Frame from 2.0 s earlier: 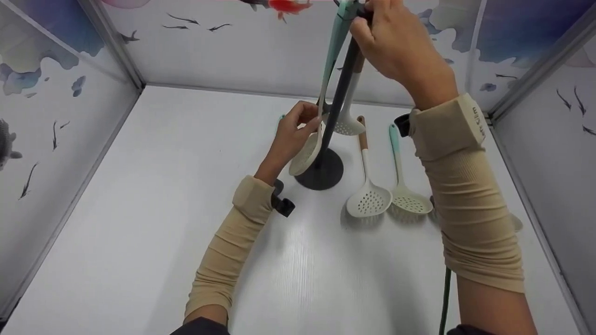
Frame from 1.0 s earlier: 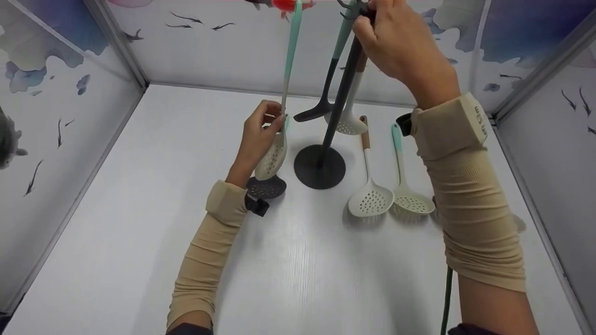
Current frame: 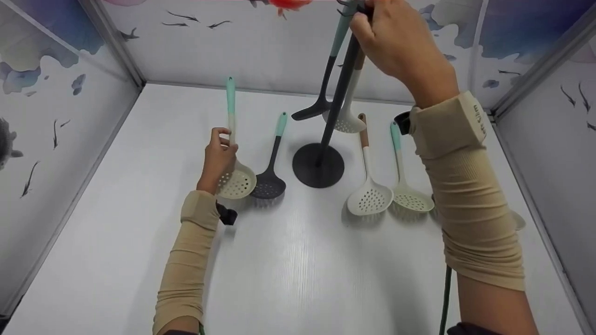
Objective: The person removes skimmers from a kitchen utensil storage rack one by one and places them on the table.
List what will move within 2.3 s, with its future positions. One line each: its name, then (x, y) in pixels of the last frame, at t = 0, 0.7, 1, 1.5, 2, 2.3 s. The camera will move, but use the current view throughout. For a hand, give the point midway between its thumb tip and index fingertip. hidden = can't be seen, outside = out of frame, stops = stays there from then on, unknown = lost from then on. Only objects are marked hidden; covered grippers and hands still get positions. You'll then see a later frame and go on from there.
left hand: (239, 139) (233, 145) (231, 146) (240, 157) (259, 141) (276, 126)

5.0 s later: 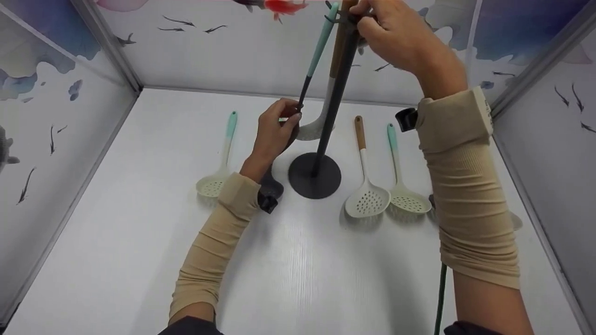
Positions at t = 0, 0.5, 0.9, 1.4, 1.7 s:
black skimmer with mint handle: (305, 87) (301, 91) (295, 96) (289, 93) (259, 91)
left hand: (306, 112) (303, 114) (297, 117) (290, 116) (266, 110)

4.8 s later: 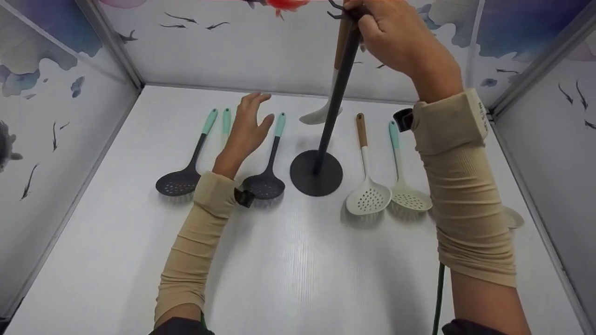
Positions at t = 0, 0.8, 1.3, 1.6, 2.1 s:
white skimmer with wooden handle: (335, 73) (335, 76) (327, 80) (324, 80) (294, 76)
left hand: (276, 108) (328, 88) (324, 108) (321, 106) (301, 98)

